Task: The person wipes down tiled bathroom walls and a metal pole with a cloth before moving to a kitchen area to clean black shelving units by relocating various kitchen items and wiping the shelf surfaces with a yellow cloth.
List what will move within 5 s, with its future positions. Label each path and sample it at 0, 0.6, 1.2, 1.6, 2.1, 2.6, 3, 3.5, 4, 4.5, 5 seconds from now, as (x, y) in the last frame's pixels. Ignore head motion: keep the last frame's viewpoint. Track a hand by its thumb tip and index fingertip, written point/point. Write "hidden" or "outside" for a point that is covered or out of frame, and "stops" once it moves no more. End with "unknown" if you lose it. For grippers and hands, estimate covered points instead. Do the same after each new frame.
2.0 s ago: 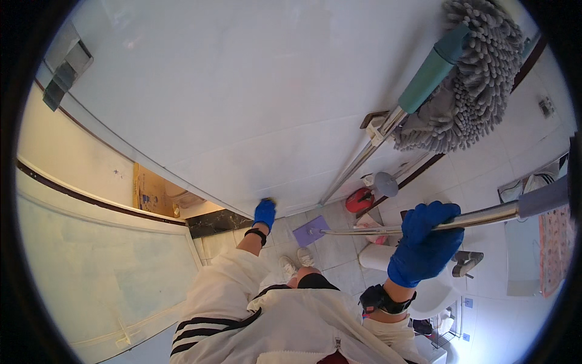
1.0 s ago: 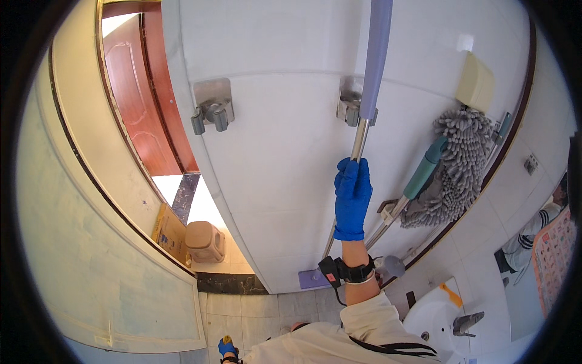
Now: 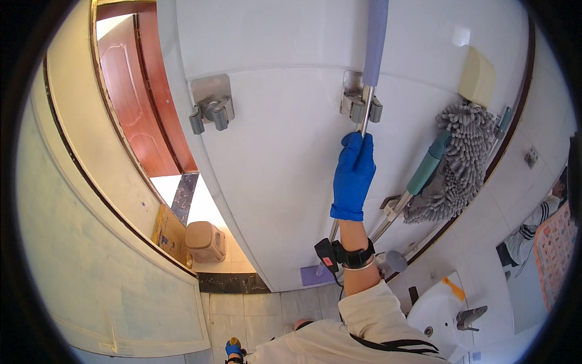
yellow cloth: (234, 341) (237, 340) (234, 344) (233, 346) (236, 341) (247, 297) (278, 253) (273, 204) (320, 141) (277, 205) hidden
purple flat mop with metal pole: (356, 164) (354, 171) (355, 177) stops
left hand: (235, 337)/(232, 334) (238, 340)/(236, 335) (235, 340)/(236, 339) (236, 341)/(238, 341) (235, 338)/(234, 336) (243, 298)/(241, 291) (253, 252)/(253, 236) (239, 211)/(216, 194) (225, 284)/(213, 277) (189, 326)/(187, 325) (217, 353)/(218, 351)
right hand: (355, 138)/(350, 141) (345, 160)/(344, 155) (318, 355)/(323, 354) outside outside (291, 297)/(286, 272) (287, 263)/(270, 254) (284, 216)/(268, 202) (301, 166)/(313, 145) (281, 206)/(278, 191) (228, 235)/(220, 219)

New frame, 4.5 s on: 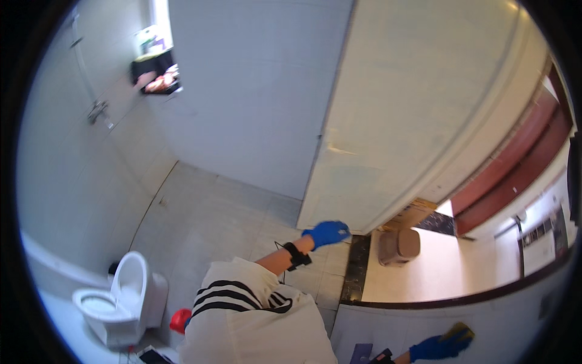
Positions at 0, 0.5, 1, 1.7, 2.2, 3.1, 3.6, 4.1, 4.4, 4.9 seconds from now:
yellow cloth: (458, 333) hidden hidden (485, 299) (477, 295) (396, 303) (410, 233) (442, 223) (451, 234) (475, 269)
left hand: (349, 236)/(346, 232) (321, 259)/(316, 256) (302, 284)/(299, 280) (294, 268)/(297, 269) (321, 253)/(321, 255) (316, 252)/(315, 257) (401, 248)/(413, 237) (446, 213)/(445, 222) (458, 230)/(455, 236) (480, 266)/(473, 274)
right hand: (456, 336)/(469, 333) (445, 294)/(458, 286) (489, 294)/(502, 287) (483, 285)/(499, 280) (460, 302)/(478, 295) (383, 307)/(400, 299) (407, 239)/(416, 233) (476, 275)/(482, 273) (470, 293)/(472, 292) (460, 293)/(457, 296)

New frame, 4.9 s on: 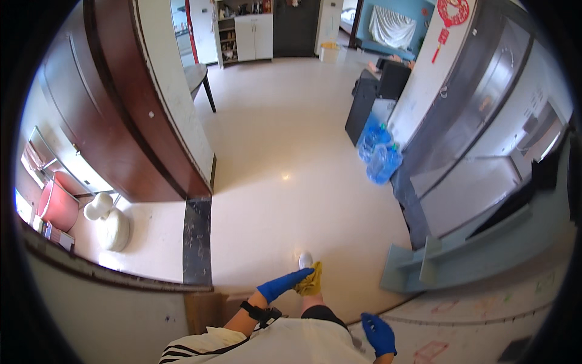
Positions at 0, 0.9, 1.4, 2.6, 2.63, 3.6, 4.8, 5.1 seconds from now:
yellow cloth: (310, 280) (254, 131) (255, 97) (229, 57) (227, 56) (198, 50) (175, 49) (175, 50)
left hand: (307, 272)/(315, 276) (255, 120)/(260, 127) (256, 93)/(254, 101) (227, 54)/(230, 58) (226, 53)/(228, 58) (198, 48)/(199, 51) (175, 47)/(176, 50) (174, 49)/(176, 51)
right hand: (360, 329)/(360, 323) (313, 116)/(312, 116) (306, 99)/(307, 102) (258, 58)/(259, 61) (254, 56)/(256, 58) (216, 52)/(216, 55) (189, 43)/(188, 44) (193, 37)/(193, 36)

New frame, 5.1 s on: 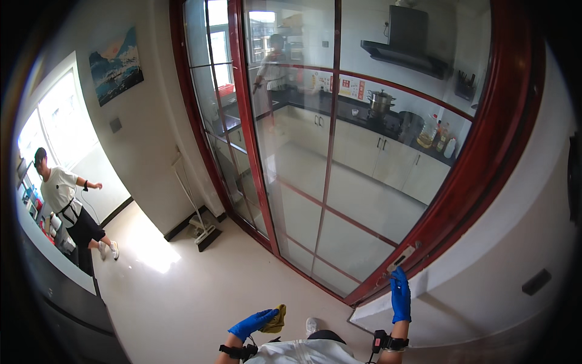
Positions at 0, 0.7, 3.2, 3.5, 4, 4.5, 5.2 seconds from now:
yellow cloth: (276, 319) (288, 295) (166, 230) (156, 225) (133, 267) (78, 271) (64, 214)
left hand: (272, 310)/(280, 313) (287, 284)/(293, 288) (167, 232)/(168, 230) (158, 230)/(158, 227) (131, 274)/(133, 268) (75, 273)/(78, 271) (61, 214)/(64, 214)
right hand: (396, 279)/(400, 267) (405, 260)/(404, 260) (86, 213)/(89, 218) (80, 213)/(81, 218) (55, 183)/(53, 182) (45, 174)/(44, 173) (57, 179)/(55, 180)

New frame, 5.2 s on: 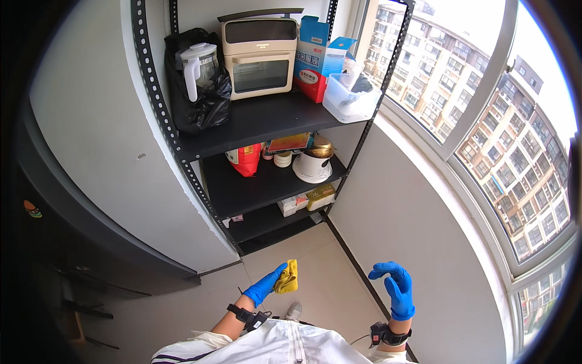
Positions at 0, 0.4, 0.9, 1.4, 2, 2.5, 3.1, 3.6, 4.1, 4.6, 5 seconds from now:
yellow cloth: (287, 277) (302, 250) (329, 210) (341, 204) (343, 216) (323, 251) (287, 255) (269, 243) (259, 236) (257, 242) (272, 229)
teal floral box with orange-yellow certificate on top: (290, 143) (290, 143) (290, 143) (290, 143) (290, 143) (290, 143) (281, 144) (299, 148) (303, 163) (298, 168) (293, 174)
left hand: (285, 265)/(296, 267) (296, 236)/(304, 239) (322, 201)/(329, 203) (343, 191)/(352, 194) (332, 208)/(338, 205) (311, 252)/(312, 245) (273, 254)/(275, 248) (252, 241)/(253, 234) (243, 233)/(245, 226) (241, 241)/(240, 234) (259, 221)/(266, 215)
right hand: (379, 287)/(373, 274) (366, 295)/(344, 285) (428, 245)/(406, 249) (482, 207)/(476, 205) (383, 205)/(366, 202) (320, 145)/(319, 142) (301, 137)/(306, 130) (324, 138)/(325, 134) (335, 165)/(337, 159) (330, 177)/(332, 170) (319, 193)/(321, 185)

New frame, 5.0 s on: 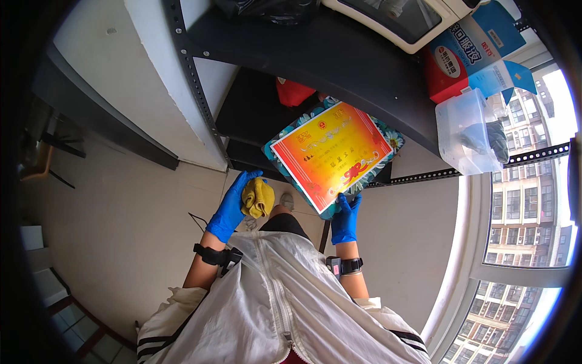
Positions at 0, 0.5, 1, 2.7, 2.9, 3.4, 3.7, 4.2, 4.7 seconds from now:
yellow cloth: (257, 197) (237, 198) (210, 213) (257, 104) (261, 101) hidden hidden hidden (241, 133)
teal floral box with orange-yellow certificate on top: (332, 156) (364, 128) (353, 102) (330, 92) stops
left hand: (250, 178)/(265, 175) (217, 178)/(231, 171) (185, 202)/(197, 193) (220, 215)/(220, 206) (212, 220)/(215, 212) (208, 220)/(211, 212) (205, 219)/(207, 212) (207, 208)/(213, 198) (209, 222)/(216, 212)
right hand: (341, 195)/(352, 186) (402, 133)/(410, 128) (402, 115)/(404, 109) (262, 116)/(262, 102) (261, 103)/(262, 90) (271, 69)/(272, 63) (274, 66)/(275, 61) (257, 90)/(254, 83) (251, 126)/(240, 118)

